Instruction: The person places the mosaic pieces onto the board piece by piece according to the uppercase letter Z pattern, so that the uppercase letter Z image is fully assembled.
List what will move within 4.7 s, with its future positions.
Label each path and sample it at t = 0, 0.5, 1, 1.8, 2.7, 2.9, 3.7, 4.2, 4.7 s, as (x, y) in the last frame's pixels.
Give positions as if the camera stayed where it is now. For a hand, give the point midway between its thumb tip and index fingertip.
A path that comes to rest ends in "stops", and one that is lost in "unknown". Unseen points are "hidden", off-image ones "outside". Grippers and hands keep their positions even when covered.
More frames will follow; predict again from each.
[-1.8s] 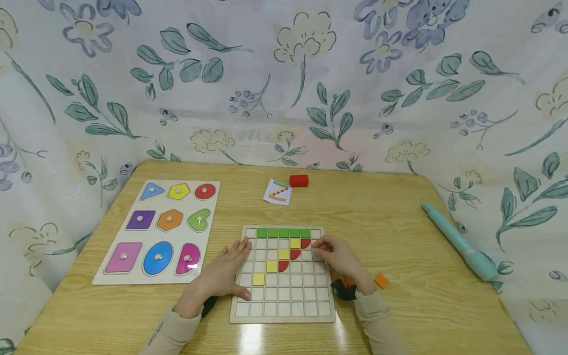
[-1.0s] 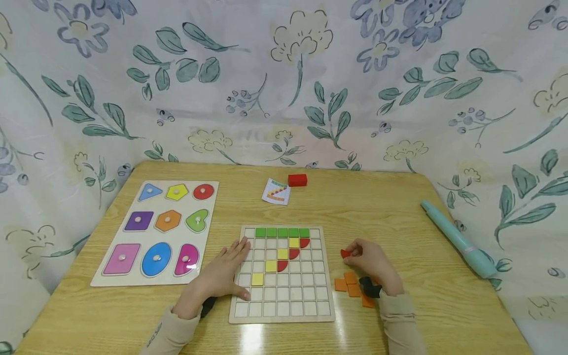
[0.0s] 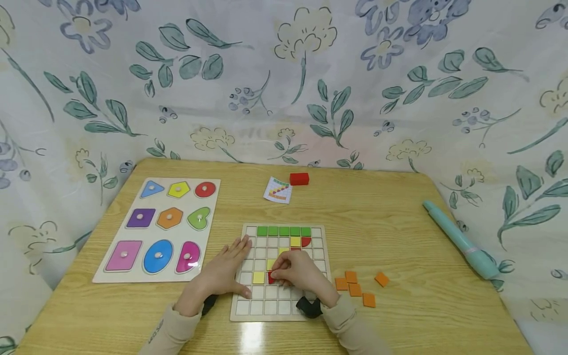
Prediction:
orange square tile: (382, 279) (382, 279) (382, 279) (383, 278) (312, 284) stops
orange square tile: (351, 277) (351, 277) (351, 277) (351, 277) (351, 277) (351, 277) (351, 277) (345, 270) (299, 286)
right hand: (267, 274) (262, 277) (265, 276) (377, 276) (307, 281) (305, 285) (346, 273) (339, 269) (295, 283)

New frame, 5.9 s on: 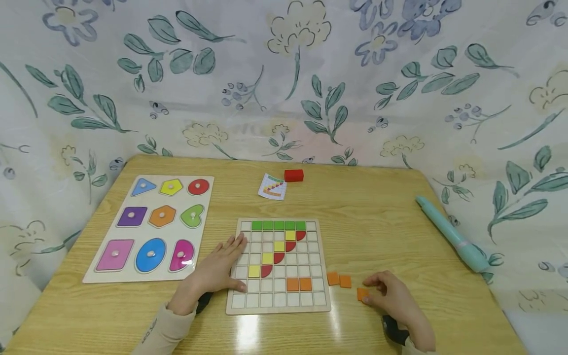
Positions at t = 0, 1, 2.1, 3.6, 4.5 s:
orange square tile: (362, 294) (313, 266) (280, 285) stops
orange square tile: (345, 281) hidden (338, 270) (265, 286) (266, 285)
right hand: (356, 290) (310, 264) (326, 265) (260, 284) (329, 276)

